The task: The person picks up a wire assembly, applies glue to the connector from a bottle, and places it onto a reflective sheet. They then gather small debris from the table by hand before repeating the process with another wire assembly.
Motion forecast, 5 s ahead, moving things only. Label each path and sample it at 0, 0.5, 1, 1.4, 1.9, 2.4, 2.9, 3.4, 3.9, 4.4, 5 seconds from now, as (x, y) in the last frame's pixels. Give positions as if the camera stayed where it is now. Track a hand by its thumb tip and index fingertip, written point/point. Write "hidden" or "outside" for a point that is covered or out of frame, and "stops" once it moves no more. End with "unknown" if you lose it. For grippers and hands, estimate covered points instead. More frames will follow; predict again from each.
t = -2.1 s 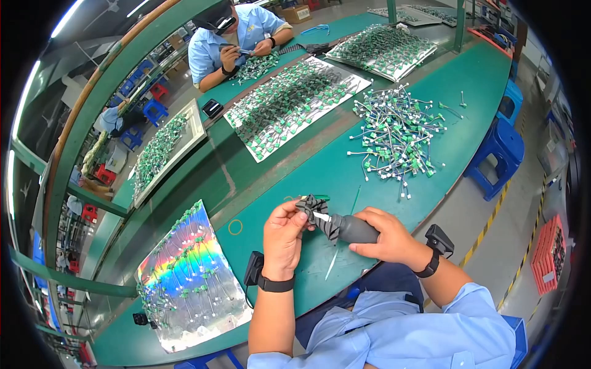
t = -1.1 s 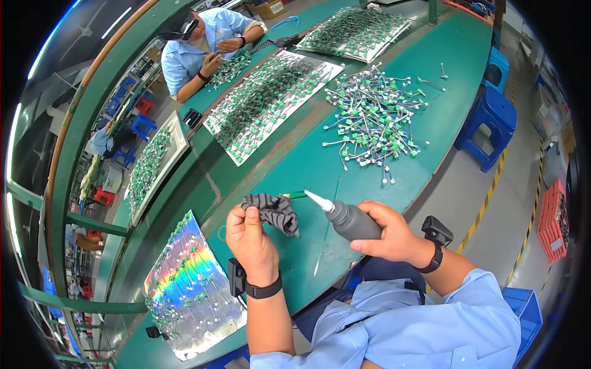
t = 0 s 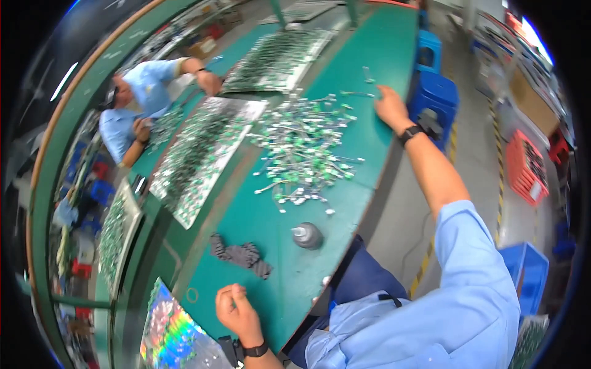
dark grey glue bottle with white nozzle: (307, 236) (307, 236) (307, 236) (307, 236) (307, 236) (307, 236) (307, 236) (307, 236) (316, 228) (291, 245) (239, 323)
wire assembly with green board and white connector: (368, 75) (371, 76) (387, 99) (314, 286) (243, 297) (230, 307) (243, 295) (247, 296) (228, 291) (217, 294) (213, 296)
left hand: (236, 287)/(242, 294) (244, 281)/(250, 291) (251, 279)/(255, 287) (255, 288)/(255, 289) (266, 313)/(265, 303) (258, 311)/(246, 305) (264, 312)/(254, 308) (248, 318)/(237, 314) (246, 311)/(233, 310) stops
right hand: (381, 100)/(379, 85) (379, 87)/(376, 80) (389, 99)/(395, 92) (319, 303)/(318, 294) (271, 304)/(260, 300) (263, 301)/(257, 297) (263, 294)/(263, 295) (284, 306)/(282, 303) (326, 242)/(322, 212) (325, 256)/(311, 205) (302, 339)/(280, 281)

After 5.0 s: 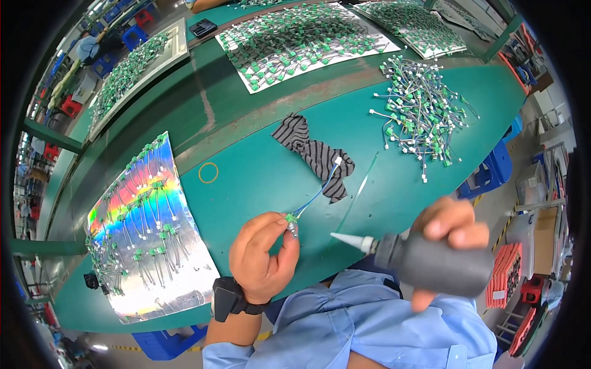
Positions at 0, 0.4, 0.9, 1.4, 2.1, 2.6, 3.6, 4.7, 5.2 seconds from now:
dark grey glue bottle with white nozzle: (430, 263) (398, 283) (389, 284) (386, 286) (386, 286) (387, 284) (398, 277) (374, 277) (375, 278)
wire assembly with green board and white connector: (316, 196) (323, 203) (324, 206) (323, 207) (324, 204) (324, 204) (325, 212) (328, 208) (328, 208)
left hand: (288, 228)/(283, 221) (292, 236)/(290, 228) (295, 243)/(295, 233) (299, 242)/(297, 233) (296, 245)/(298, 234) (296, 242)/(295, 233) (290, 241)/(280, 224) (288, 233)/(283, 221) unknown
right hand: (415, 302)/(458, 222) (359, 311)/(419, 274) (351, 309)/(410, 280) (367, 296)/(405, 281) (391, 278)/(398, 282) (391, 275)/(398, 280) (387, 282)/(408, 276) (378, 274)/(390, 275) (378, 273)/(388, 274)

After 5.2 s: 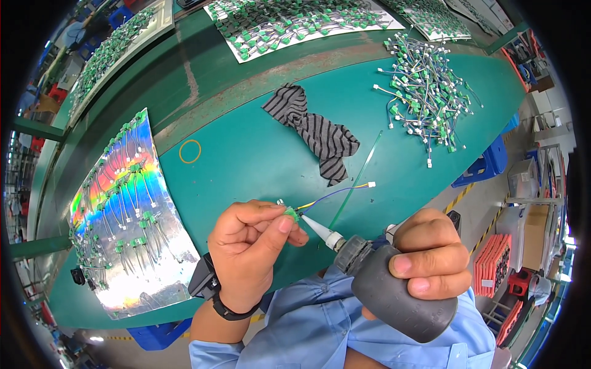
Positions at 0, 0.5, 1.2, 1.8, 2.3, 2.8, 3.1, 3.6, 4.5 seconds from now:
dark grey glue bottle with white nozzle: (395, 288) (426, 269) (454, 249) (467, 145) (474, 133) (473, 149) (473, 150) (478, 153) (478, 153)
wire assembly with green board and white connector: (332, 195) (331, 194) (326, 192) (326, 192) (340, 213) (317, 208) (310, 205) (306, 196) (333, 212)

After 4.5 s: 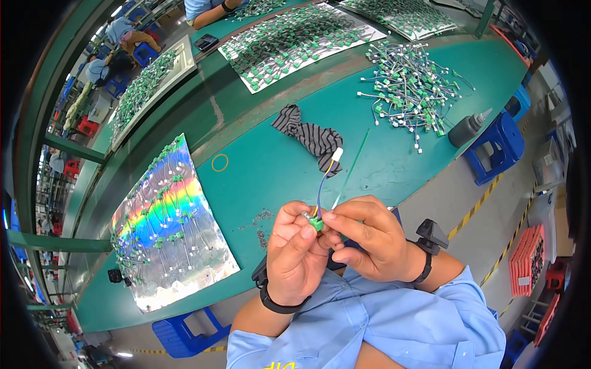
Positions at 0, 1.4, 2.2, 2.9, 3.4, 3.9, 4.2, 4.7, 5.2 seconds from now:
wire assembly with green board and white connector: (320, 187) (199, 238) (199, 231) stops
left hand: (305, 228)/(305, 207) (195, 278)/(180, 273) (191, 284)/(180, 281) (281, 263)/(253, 240) (332, 252)/(329, 229) (349, 242)/(353, 214) (354, 238)/(357, 210) (355, 245)/(359, 220) (286, 241)/(266, 215)
right hand: (336, 258)/(331, 216) (201, 246)/(200, 243) (183, 276)/(178, 266) (328, 254)/(320, 244) (349, 242)/(346, 233) (356, 241)/(360, 233) (365, 235)/(366, 230) (362, 238)/(366, 234) (373, 203)/(368, 189)

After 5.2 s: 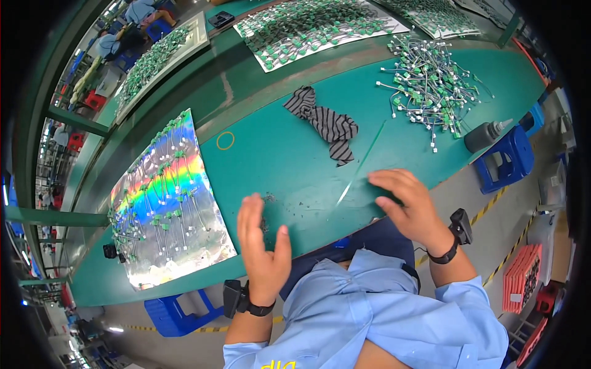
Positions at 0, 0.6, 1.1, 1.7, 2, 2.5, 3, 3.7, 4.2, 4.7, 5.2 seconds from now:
thin green plastic strip: (361, 164) (361, 164) (363, 177) (362, 153) stops
bunch of small grey debris: (268, 208) (268, 208) (268, 208) (279, 214) hidden hidden hidden (298, 272) (274, 274) (265, 277) (255, 280)
right hand: (379, 198)/(375, 183) (384, 173)/(378, 157) (379, 161)/(379, 156) (289, 195)/(276, 162) (302, 250)/(279, 213) (322, 298)/(289, 273) (316, 308)/(289, 275) (317, 290)/(289, 254) (298, 283)/(270, 242) (285, 266)/(255, 228) (276, 271)/(245, 239)

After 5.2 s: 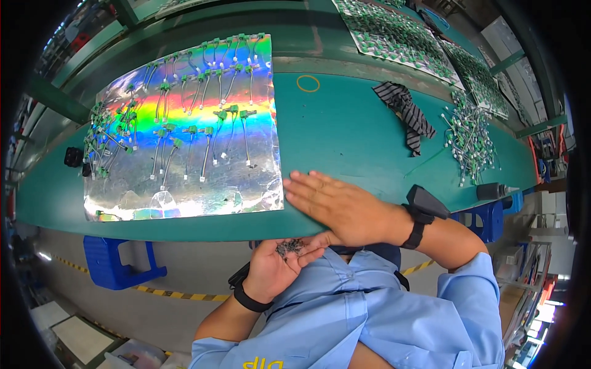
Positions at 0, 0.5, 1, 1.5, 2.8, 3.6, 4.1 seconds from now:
yellow rubber band: (308, 83) (308, 83) (297, 86) (296, 89) (313, 65) stops
bunch of small grey debris: (290, 247) (290, 248) (293, 247) (301, 245) stops
left hand: (279, 226)/(313, 225) (284, 228)/(315, 227) (288, 229)/(316, 228) (296, 227)/(324, 228) (297, 231)/(324, 232) (281, 229)/(303, 225) (297, 228)/(323, 228)
right hand: (313, 243)/(292, 195) (323, 133)/(318, 95) (303, 115)/(303, 82) (305, 127)/(308, 91) (298, 104)/(293, 85) (328, 284)/(298, 259) (324, 193)/(326, 145)

